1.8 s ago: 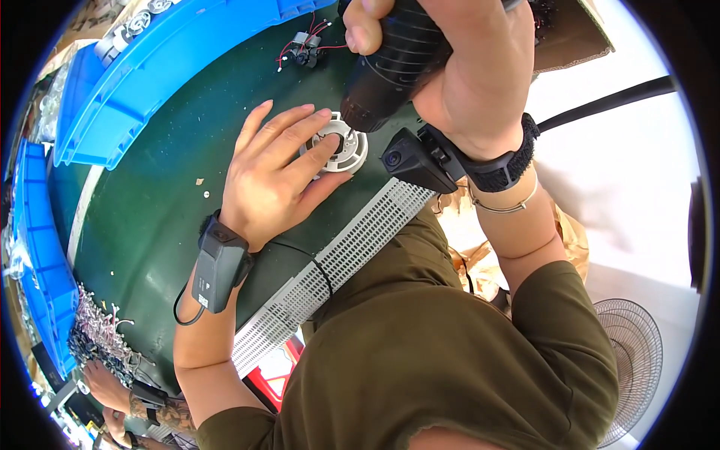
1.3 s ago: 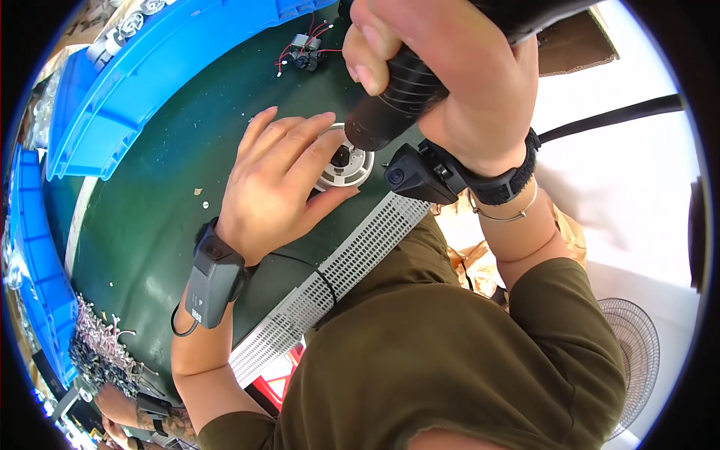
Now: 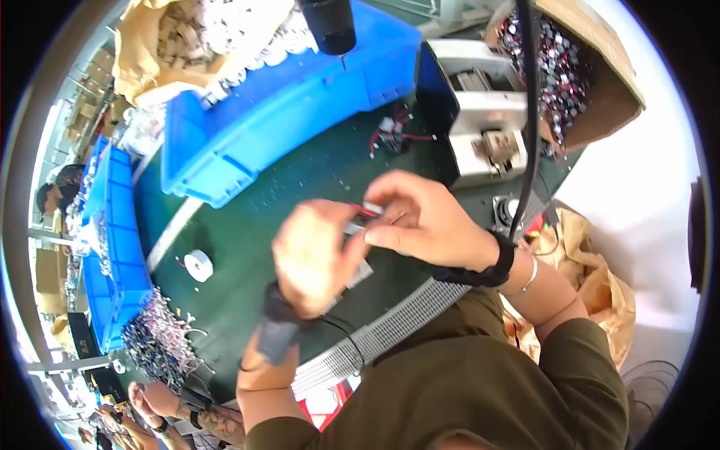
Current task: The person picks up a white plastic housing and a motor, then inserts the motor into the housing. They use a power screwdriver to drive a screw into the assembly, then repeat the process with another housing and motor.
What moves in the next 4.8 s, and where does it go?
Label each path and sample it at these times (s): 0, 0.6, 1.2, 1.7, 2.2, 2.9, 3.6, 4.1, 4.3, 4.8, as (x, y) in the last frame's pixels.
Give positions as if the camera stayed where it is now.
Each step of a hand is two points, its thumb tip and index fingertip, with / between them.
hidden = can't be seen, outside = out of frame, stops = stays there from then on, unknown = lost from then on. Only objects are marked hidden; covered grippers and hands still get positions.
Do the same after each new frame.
black power screwdriver: (327, 20) (327, 20) (327, 20) (327, 20) (327, 20) (327, 20) (289, 68) (537, 113) (539, 130) (532, 134)
white round plastic housing: hidden hidden hidden (258, 136) (401, 231) (406, 234) (416, 228) (406, 226) (403, 229) (402, 231)
small motor with red wires: (362, 218) (403, 211) (404, 206) (445, 195) (429, 199) (410, 228) (414, 227) (399, 225) (393, 230) (390, 233)
left hand: (362, 229)/(349, 213) (335, 87)/(334, 76) (351, 88)/(356, 83) (250, 147)/(248, 100) (374, 234)/(387, 221) (408, 253)/(411, 200) (411, 250)/(411, 230) (395, 247)/(402, 226) (393, 251)/(400, 229) (391, 253)/(398, 230)
right hand: (374, 235)/(370, 204) (407, 220)/(400, 197) (415, 211)/(406, 186) (448, 210)/(447, 185) (434, 216)/(432, 192) (426, 237)/(417, 220) (187, 23)/(195, 9) (552, 61)/(548, 28) (552, 88)/(557, 54) (542, 92)/(553, 60)

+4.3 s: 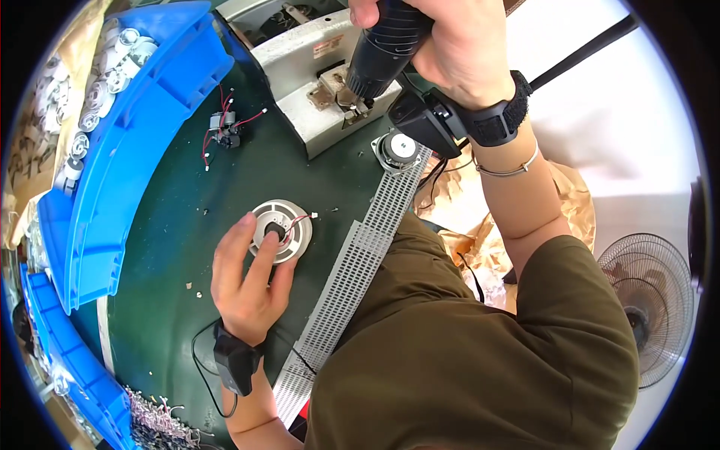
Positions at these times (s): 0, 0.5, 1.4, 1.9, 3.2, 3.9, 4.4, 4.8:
black power screwdriver: (390, 39) (387, 49) (356, 79) (364, 79) (365, 83) (334, 89) outside (217, 19)
white round plastic housing: (279, 229) (279, 231) (279, 228) hidden (278, 228) (279, 223) (161, 300) (144, 407)
small motor with red wires: (274, 232) (274, 234) (284, 223) hidden (285, 223) (285, 219) (163, 295) hidden
left hand: (282, 256)/(272, 234) (282, 259)/(270, 238) (304, 244)/(280, 227) unknown
right hand: outside outside (155, 55)/(138, 61) (188, 91)/(169, 70) (246, 161)/(217, 97) (204, 186)/(177, 113) (127, 12)/outside (146, 61)/(146, 13)

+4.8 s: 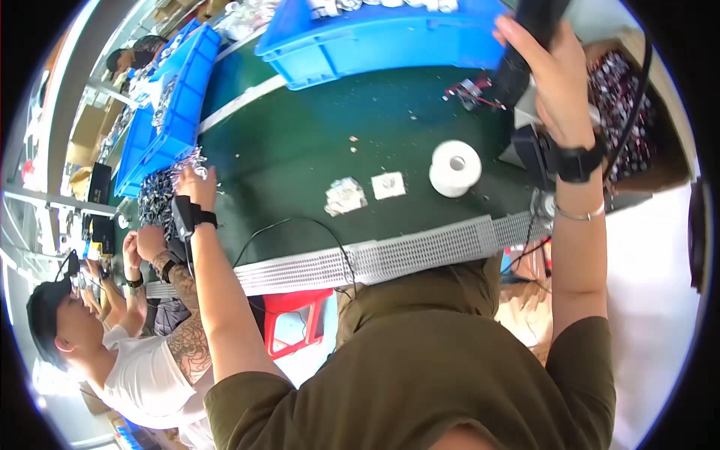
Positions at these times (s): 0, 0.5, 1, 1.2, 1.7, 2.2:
black power screwdriver: (529, 39) (512, 77) (556, 5) outside (539, 2) (459, 6)
left hand: (210, 167)/(191, 164) (316, 226)/(311, 202) (333, 252)/(325, 227) (339, 260)/(330, 233) (339, 225)/(336, 211) (368, 333)/(369, 325)
right hand: (508, 25)/(516, 5) (512, 38)/(521, 0) (536, 43)/(551, 10) (542, 67)/(559, 37) (507, 83)/(518, 68) (393, 126)/(392, 118)

